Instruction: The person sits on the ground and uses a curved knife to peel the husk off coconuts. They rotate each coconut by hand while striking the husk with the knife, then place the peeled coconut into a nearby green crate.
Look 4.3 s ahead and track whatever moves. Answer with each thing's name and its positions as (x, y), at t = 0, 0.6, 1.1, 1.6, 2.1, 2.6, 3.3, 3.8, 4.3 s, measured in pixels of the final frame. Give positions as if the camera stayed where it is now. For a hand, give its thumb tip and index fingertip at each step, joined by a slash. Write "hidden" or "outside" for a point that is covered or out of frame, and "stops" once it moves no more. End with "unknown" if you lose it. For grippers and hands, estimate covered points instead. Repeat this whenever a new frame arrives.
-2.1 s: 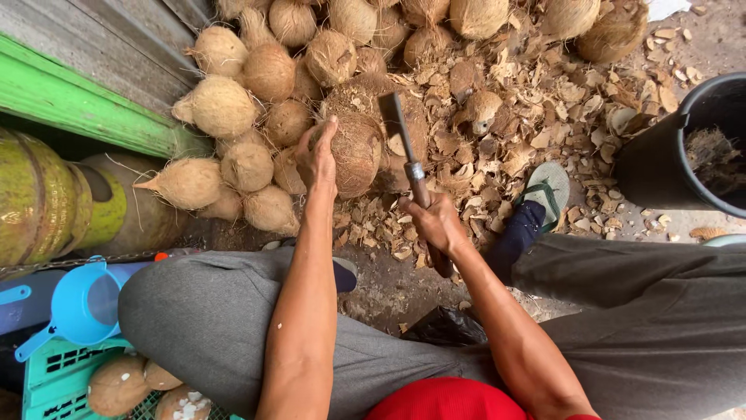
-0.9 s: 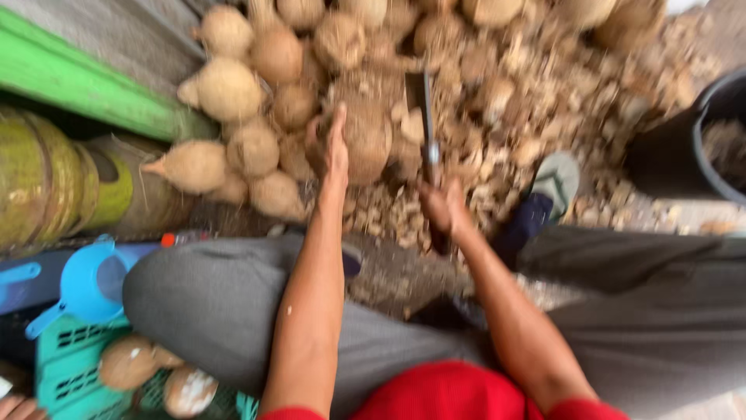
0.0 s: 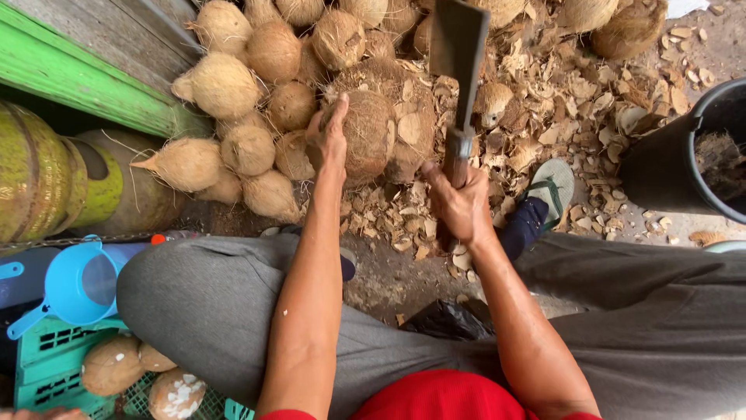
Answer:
cleaver knife with wooden handle: (459, 138) (420, 165) (414, 164) (436, 155) (432, 152) (446, 148) (440, 139) (416, 183) (421, 165)
left hand: (343, 98)/(334, 103) (353, 97)/(330, 107) (351, 100)/(339, 109) (340, 108)/(339, 116) (342, 109)/(339, 125) (337, 109)/(324, 112) (341, 109)/(323, 114) (359, 116)/(320, 114) (345, 101)/(335, 108)
right hand: (426, 177)/(437, 196) (410, 185)/(418, 198) (412, 184)/(415, 194) (420, 184)/(425, 192) (418, 195)/(422, 208) (414, 182)/(424, 199) (413, 179)/(417, 191) (402, 200)/(411, 214) (407, 193)/(415, 200)

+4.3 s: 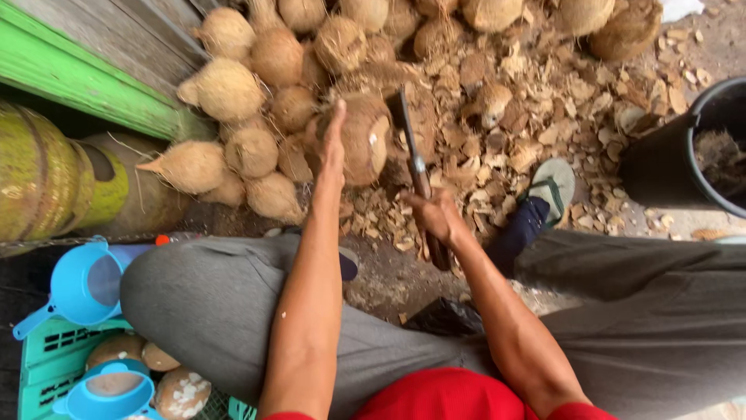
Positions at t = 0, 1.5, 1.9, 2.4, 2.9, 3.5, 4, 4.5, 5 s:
brown coconut: (353, 141) (360, 144) (358, 141) (360, 136) (350, 160) (356, 151) (353, 146) (359, 150) (359, 137)
cleaver knife with wooden handle: (418, 170) (429, 160) (412, 165) (423, 159) (421, 188) (466, 139) (425, 163) (413, 162) (420, 151)
left hand: (344, 110)/(334, 117) (343, 111)/(339, 119) (341, 108)/(322, 115) (351, 109)/(325, 112) (337, 129)/(324, 128) (341, 112)/(335, 90) (338, 119)/(335, 117) (347, 108)/(328, 114) (342, 113)/(337, 121)
right hand: (405, 197)/(414, 205) (417, 172)/(425, 193) (412, 191)/(419, 200) (411, 190)/(419, 201) (409, 212)/(421, 214) (426, 175)/(438, 195) (400, 186)/(410, 201) (405, 188)/(414, 202) (411, 198)/(428, 213)

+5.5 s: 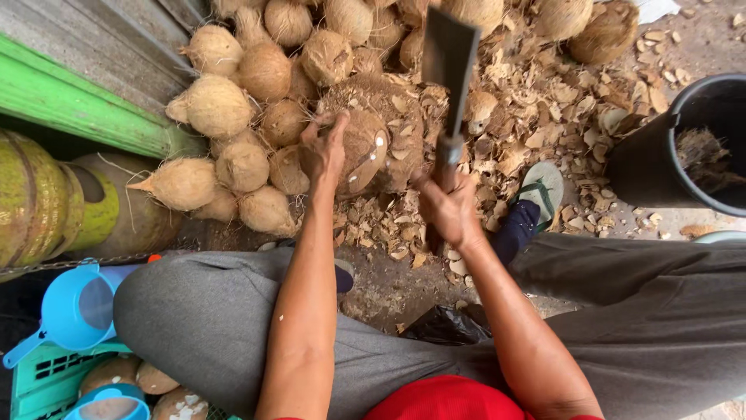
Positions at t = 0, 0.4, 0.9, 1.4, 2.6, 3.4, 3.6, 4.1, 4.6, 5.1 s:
brown coconut: (350, 150) (351, 148) (347, 150) (345, 150) (348, 149) (348, 145) (348, 149) (345, 134) (349, 146) (338, 156)
cleaver knife with wooden handle: (449, 146) (454, 140) (407, 174) (428, 150) (411, 183) (445, 148) (408, 174) (423, 138) (417, 160) (405, 183)
left hand: (338, 114)/(331, 118) (340, 116)/(332, 118) (338, 112)/(327, 116) (339, 114)/(324, 115) (340, 114)/(313, 114) (344, 115)/(325, 110) (347, 110)/(323, 105) (344, 118)/(326, 114) (349, 120)/(327, 116) (326, 118)/(311, 118)
right hand: (414, 178)/(426, 196) (416, 179)/(427, 201) (402, 200)/(410, 212) (408, 187)/(419, 199) (395, 210)/(404, 225) (407, 182)/(415, 202) (397, 195)/(400, 205) (406, 185)/(414, 194) (399, 185)/(404, 197) (400, 204)/(407, 210)

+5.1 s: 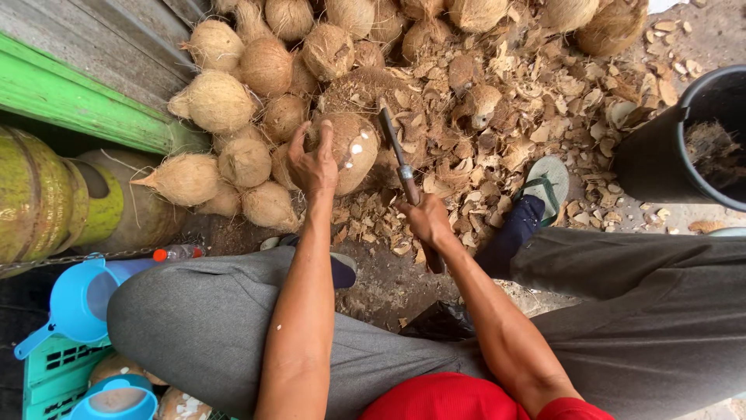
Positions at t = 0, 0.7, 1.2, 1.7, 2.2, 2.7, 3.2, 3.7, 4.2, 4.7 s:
brown coconut: (339, 154) (338, 152) (347, 151) (343, 145) (344, 142) (343, 143) (333, 155) (323, 160) (357, 132) (363, 134)
cleaver knife with wooden handle: (408, 181) (402, 179) (411, 179) (426, 158) (405, 172) (403, 173) (410, 172) (398, 185) (422, 188) (452, 153)
left hand: (327, 116)/(312, 116) (327, 114)/(315, 119) (343, 113)/(334, 113) (341, 97)/(328, 99) (339, 101)/(322, 105) (342, 101)/(328, 103) (303, 136)/(300, 134) (279, 151)/(285, 142) (354, 110)/(326, 93) (355, 98)/(339, 94)
right hand: (402, 202)/(410, 208) (401, 202)/(404, 203) (397, 192)/(410, 185) (403, 183)/(406, 188) (393, 195)/(402, 206) (394, 205)/(396, 208) (405, 198)/(414, 202) (399, 213)/(407, 220) (407, 212)/(414, 221) (423, 181)/(430, 191)

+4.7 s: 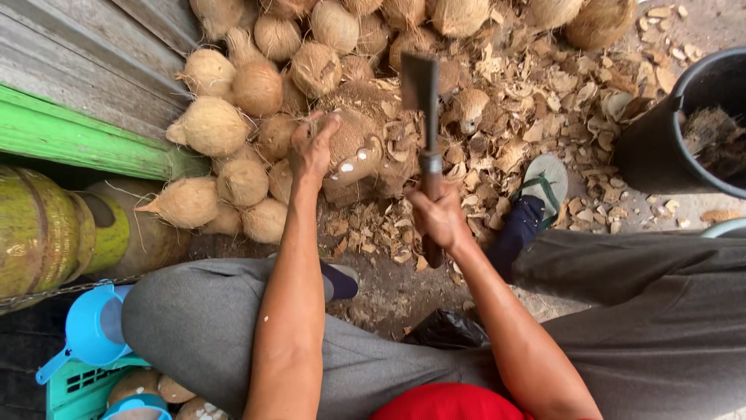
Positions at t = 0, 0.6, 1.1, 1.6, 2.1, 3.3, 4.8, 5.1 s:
cleaver knife with wooden handle: (430, 161) (406, 171) (404, 168) (403, 172) (390, 174) (396, 184) (398, 174) (400, 181)
left hand: (332, 115)/(318, 112) (326, 112)/(314, 113) (324, 105)/(296, 109) (331, 118)/(309, 118) (328, 120)/(308, 118) (321, 132)/(301, 130) (315, 124)/(297, 135) (323, 130)/(302, 134)
right hand: (404, 191)/(412, 200) (395, 199)/(399, 204) (390, 204)/(396, 214) (389, 193)/(406, 202) (379, 202)/(391, 216) (387, 214)/(395, 226) (385, 200)/(387, 206) (389, 209)/(394, 218)

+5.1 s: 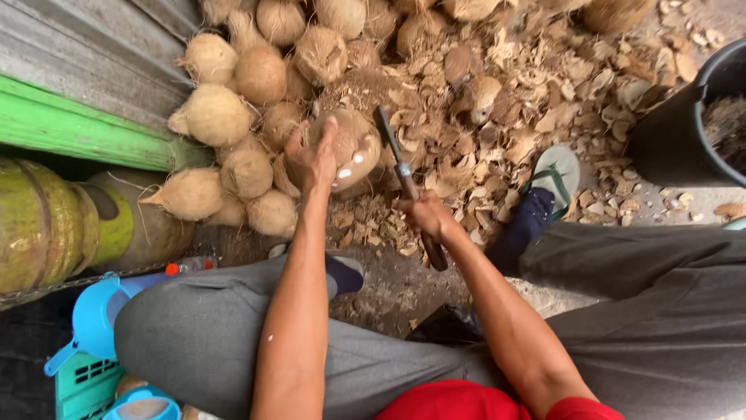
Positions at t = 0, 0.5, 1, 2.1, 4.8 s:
brown coconut: (342, 149) (338, 152) (339, 148) (329, 161) (333, 154)
cleaver knife with wooden handle: (406, 180) (427, 157) (397, 176) (401, 184) (408, 209)
left hand: (328, 129)/(307, 132) (330, 118)/(314, 122) (332, 119)/(307, 122) (325, 143)/(275, 151) (326, 124)/(323, 123)
right hand: (394, 209)/(399, 217) (401, 189)/(410, 205) (392, 198)/(394, 206) (388, 204)/(395, 208) (579, 166)/(566, 130)

